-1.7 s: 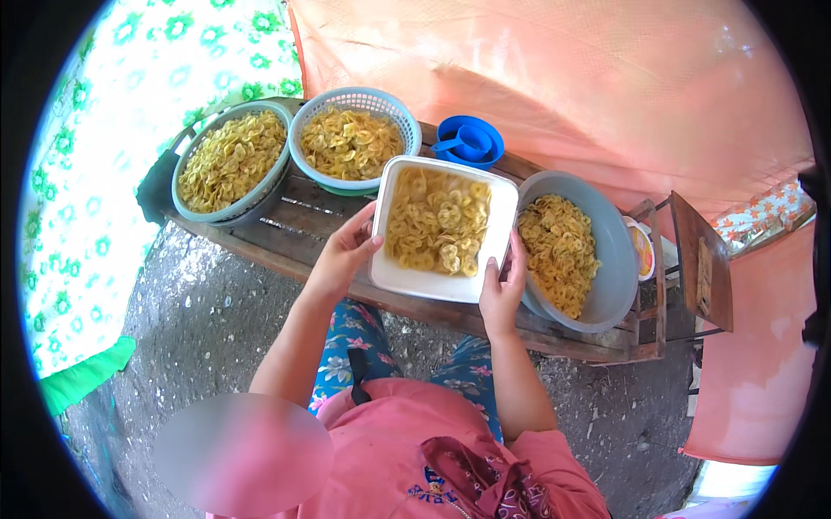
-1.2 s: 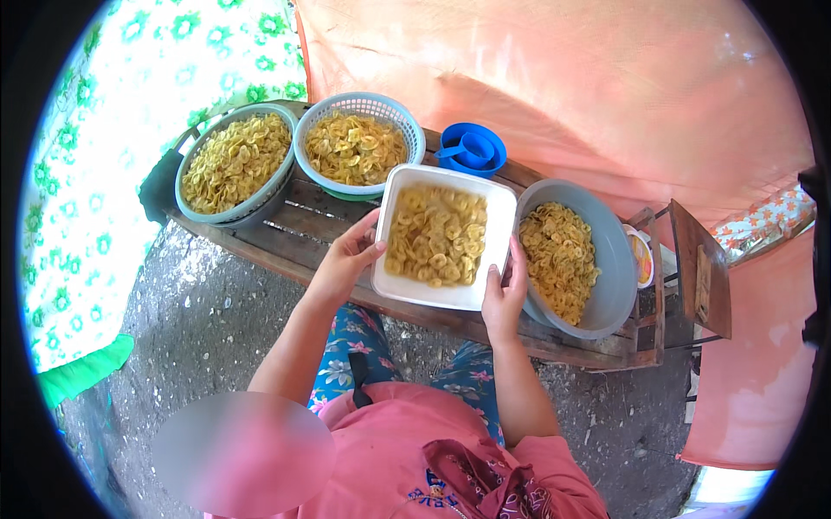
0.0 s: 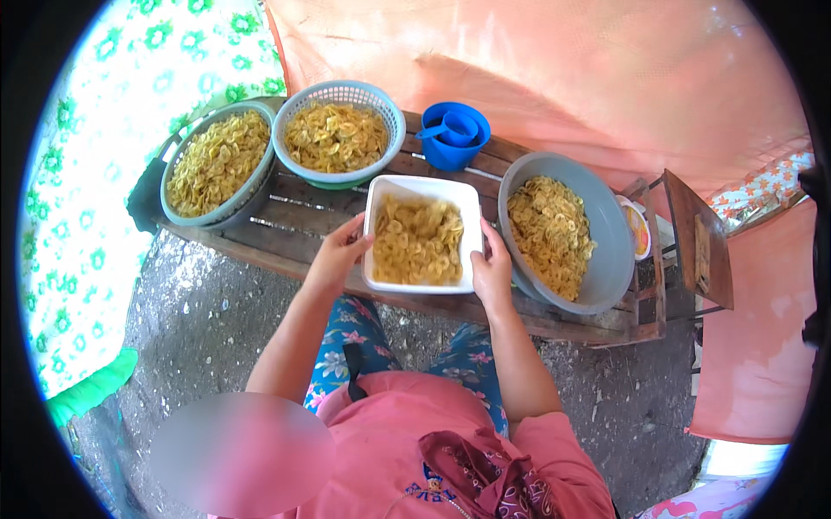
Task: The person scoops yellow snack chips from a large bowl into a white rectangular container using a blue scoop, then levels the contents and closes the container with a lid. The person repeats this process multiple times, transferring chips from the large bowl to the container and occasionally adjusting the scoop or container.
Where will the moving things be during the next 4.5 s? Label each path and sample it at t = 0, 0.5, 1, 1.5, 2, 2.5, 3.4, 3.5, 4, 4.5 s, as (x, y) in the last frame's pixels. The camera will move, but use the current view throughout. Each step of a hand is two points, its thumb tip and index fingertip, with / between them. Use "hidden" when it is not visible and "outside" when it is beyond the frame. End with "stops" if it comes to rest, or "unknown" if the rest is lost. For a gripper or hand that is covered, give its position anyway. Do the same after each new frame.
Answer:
white rectangular plastic container: (422, 235) (418, 231) (423, 224) (422, 220) (420, 99) (362, 51) (377, 49) (382, 54) (387, 55) (390, 54)
left hand: (374, 237)/(369, 213) (371, 232)/(366, 207) (372, 231)/(367, 206) (371, 226)/(366, 203) (310, 175)/(296, 177) (304, 165)/(297, 153) stops
right hand: (474, 255)/(481, 223) (474, 250)/(483, 216) (477, 249)/(488, 214) (478, 241)/(488, 206) (453, 59)/(428, 35) (328, 64)/(318, 56) (357, 79)/(349, 69) (356, 80)/(346, 69) (362, 85)/(354, 77) (366, 85)/(354, 70)

